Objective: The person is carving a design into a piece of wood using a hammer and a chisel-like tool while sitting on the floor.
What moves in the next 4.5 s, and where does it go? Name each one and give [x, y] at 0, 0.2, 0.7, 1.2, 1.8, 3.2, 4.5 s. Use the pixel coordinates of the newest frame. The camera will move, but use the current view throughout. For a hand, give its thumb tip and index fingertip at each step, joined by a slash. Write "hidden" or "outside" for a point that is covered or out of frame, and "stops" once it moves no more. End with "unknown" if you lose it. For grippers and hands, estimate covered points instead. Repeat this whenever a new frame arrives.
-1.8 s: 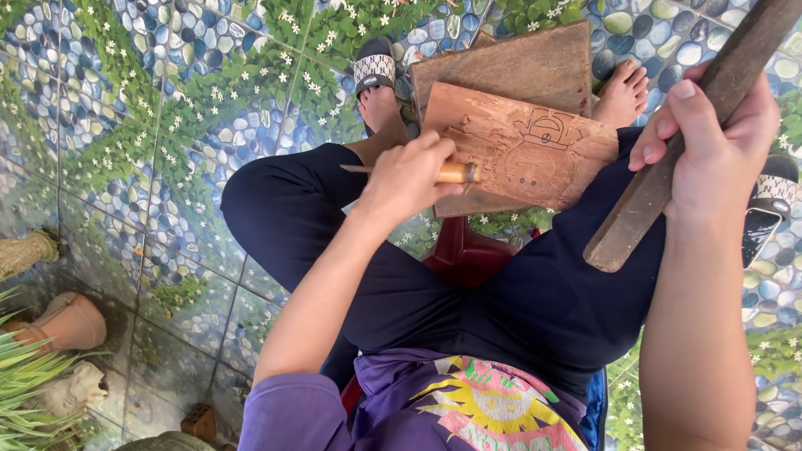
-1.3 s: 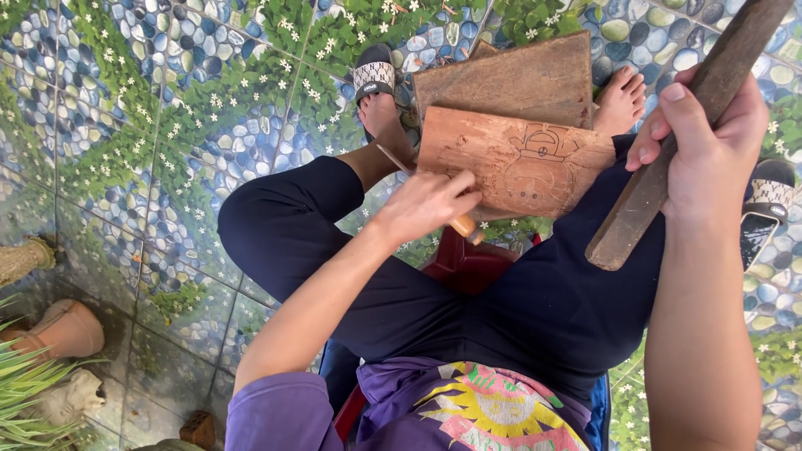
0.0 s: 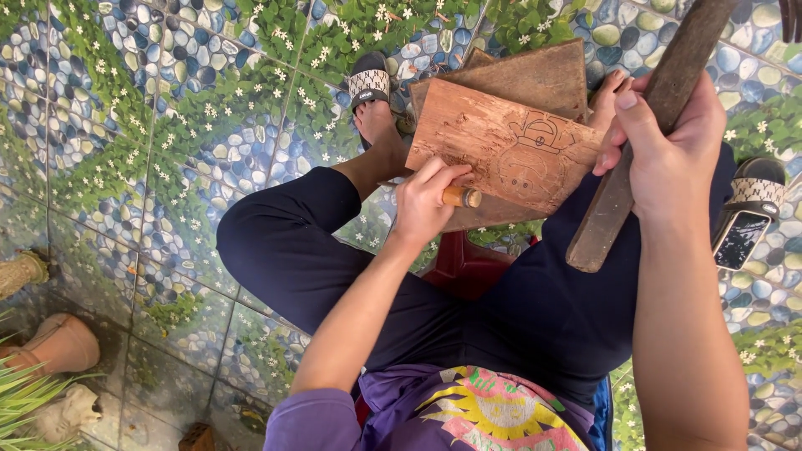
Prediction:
claw hammer with wooden handle: [659, 113] [660, 110] [661, 100] [677, 100] [665, 98] [678, 116] [656, 133]
chisel with orange handle: [432, 193] [439, 191] [430, 179] [430, 177] [437, 202] [453, 200] [432, 211]
left hand: [463, 178]/[468, 169] [469, 164]/[468, 157] [446, 152]/[448, 152] [445, 149]/[444, 152] [441, 202]/[455, 175] [454, 186]/[468, 190] [449, 190]/[452, 189]
right hand: [624, 92]/[635, 91] [625, 92]/[637, 92] [624, 86]/[638, 85] [641, 84]/[656, 83] [626, 86]/[641, 84] [638, 107]/[653, 107] [619, 118]/[635, 116]

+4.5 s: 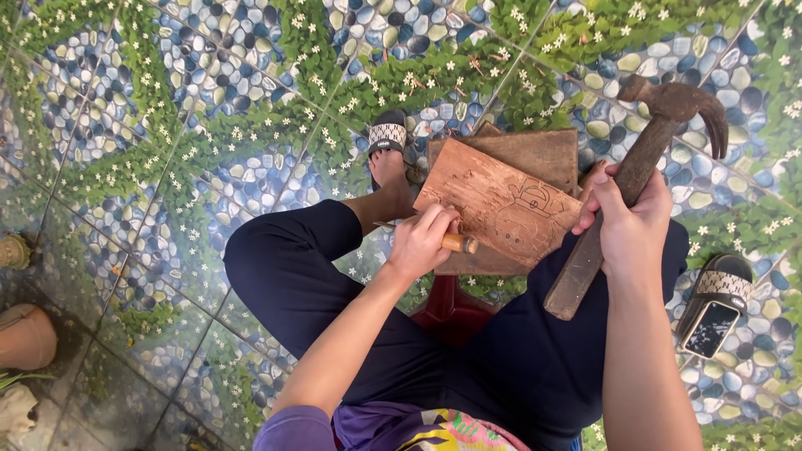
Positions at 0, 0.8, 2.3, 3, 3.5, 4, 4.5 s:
claw hammer with wooden handle: [625, 190] [628, 179] [611, 183] [599, 162] [584, 60] [585, 56] [575, 61]
chisel with orange handle: [432, 237] [413, 261] [461, 152] [454, 158] [460, 164] [460, 169] [457, 170]
left hand: [450, 220]/[452, 220] [409, 250]/[453, 225] [478, 132]/[478, 167] [471, 139]/[468, 173] [489, 140]/[465, 172] [487, 149]/[466, 178] [484, 152]/[463, 180]
right hand: [597, 175]/[610, 175] [601, 163]/[610, 163] [588, 169]/[598, 170] [566, 167]/[590, 159] [580, 93]/[611, 77] [574, 86]/[580, 74] [573, 105]/[569, 74]

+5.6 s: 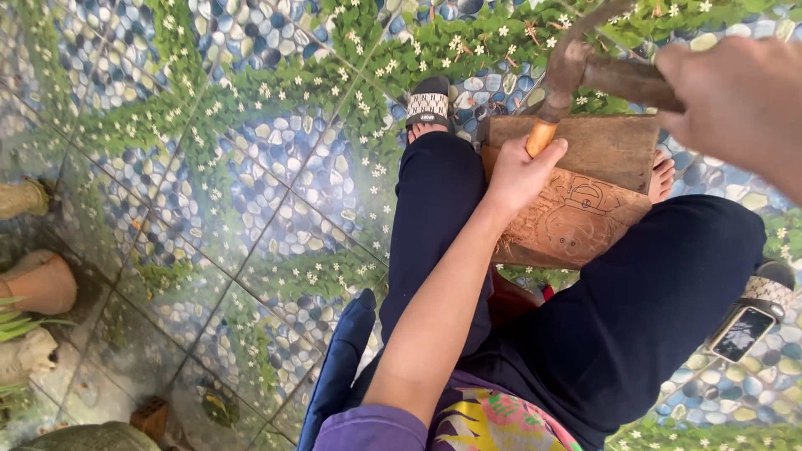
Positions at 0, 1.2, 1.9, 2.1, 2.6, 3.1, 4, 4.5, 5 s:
claw hammer with wooden handle: [645, 85] [643, 87] [654, 103] [685, 53] [732, 52] [745, 107] [743, 91] [722, 88] [657, 55]
chisel with orange handle: [531, 152] [529, 154] [534, 156] [530, 155] [525, 162] [486, 150] [467, 135] [468, 137] [474, 144]
left hand: [566, 141]/[540, 161] [561, 145]/[536, 166] [564, 152]/[535, 172] [562, 151]/[535, 171] [557, 150]/[529, 176] [505, 118]/[500, 153] [488, 111]/[473, 138] [490, 114]/[474, 143] [497, 118]/[481, 149]
right hand: [684, 95]/[693, 74] [682, 95]/[702, 76] [678, 127]/[703, 112] [677, 118]/[711, 91] [702, 70]/[716, 38] [707, 100]/[726, 115] [701, 89]/[725, 98] [681, 82]/[710, 89] [670, 73]/[681, 48]

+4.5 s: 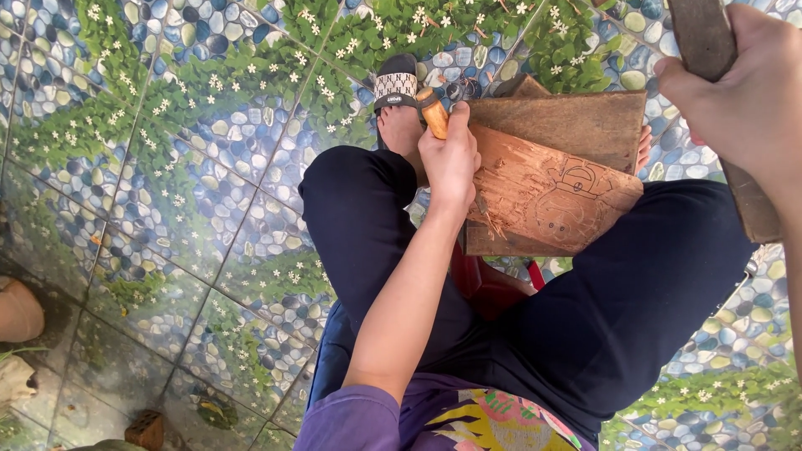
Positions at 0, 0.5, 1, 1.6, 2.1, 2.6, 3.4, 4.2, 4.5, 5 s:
claw hammer with wooden handle: [710, 65] [638, 28] outside outside [501, 16] [511, 28] outside [687, 162] [667, 162] [674, 164]
chisel with orange handle: [442, 132] [450, 139] [468, 150] [467, 149] [472, 149] [472, 150] [414, 131] [492, 207] [425, 202] [325, 109]
left hand: [464, 105]/[450, 138] [473, 109]/[458, 143] [489, 132]/[483, 152] [491, 136]/[488, 151] [490, 125]/[491, 156] [491, 126]/[491, 151] [416, 88]/[433, 127] [516, 163]/[504, 204] [427, 183]/[422, 193] [343, 102]/[335, 100]
right hand: [667, 60]/[697, 67] [652, 47]/[663, 19] [590, 15]/[633, 22] [525, 48]/[524, 12] [539, 35]/[543, 16] [554, 37]/[543, 20] outside [652, 151]/[668, 164] [631, 153]/[645, 151] [642, 151]/[651, 152]

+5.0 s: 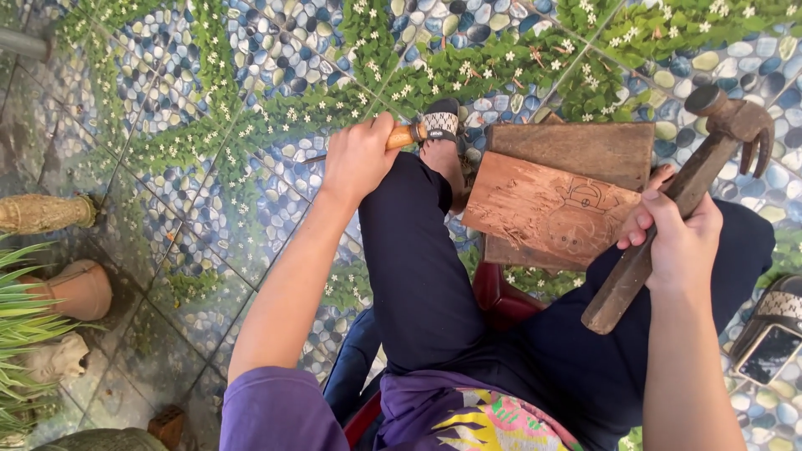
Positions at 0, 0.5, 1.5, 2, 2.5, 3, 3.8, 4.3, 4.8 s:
claw hammer with wooden handle: [675, 204] [665, 208] [659, 213] [652, 202] [650, 199] [648, 203] [653, 202] [660, 196] [656, 205]
chisel with orange handle: [376, 144] [396, 177] [480, 158] [525, 169] [517, 164] [525, 166] [536, 181] [550, 201] [545, 211]
left hand: [391, 140]/[384, 137] [417, 167]/[407, 174] [502, 122]/[497, 160] [555, 145]/[541, 178] [556, 151]/[547, 179] [561, 151]/[547, 178] [574, 164]/[550, 195] [580, 193]/[561, 214] [579, 206]/[562, 226]
right hand: [646, 192]/[654, 193] [636, 194]/[649, 199] [627, 202]/[640, 211] [620, 195]/[632, 205] [621, 194]/[631, 201] [617, 194]/[629, 201] [622, 191]/[634, 201] stops

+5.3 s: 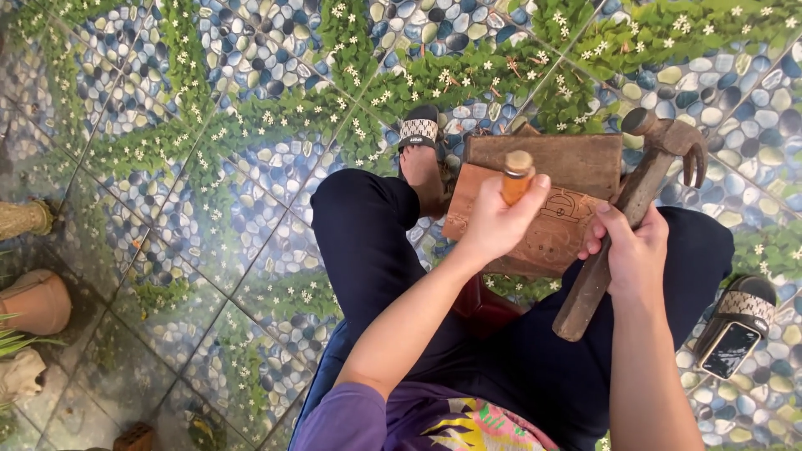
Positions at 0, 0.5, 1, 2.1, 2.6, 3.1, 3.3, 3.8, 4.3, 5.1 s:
chisel with orange handle: [509, 197] [482, 210] [456, 255] [454, 228] [407, 175] [476, 246] stops
left hand: [550, 185]/[530, 214] [514, 209]/[498, 205] [454, 248]/[484, 238] [460, 217]/[469, 213] [432, 163]/[403, 138] [480, 248]/[495, 239] [487, 252]/[492, 242] [502, 252]/[494, 233] [495, 248]/[495, 233] [473, 240]/[482, 245]

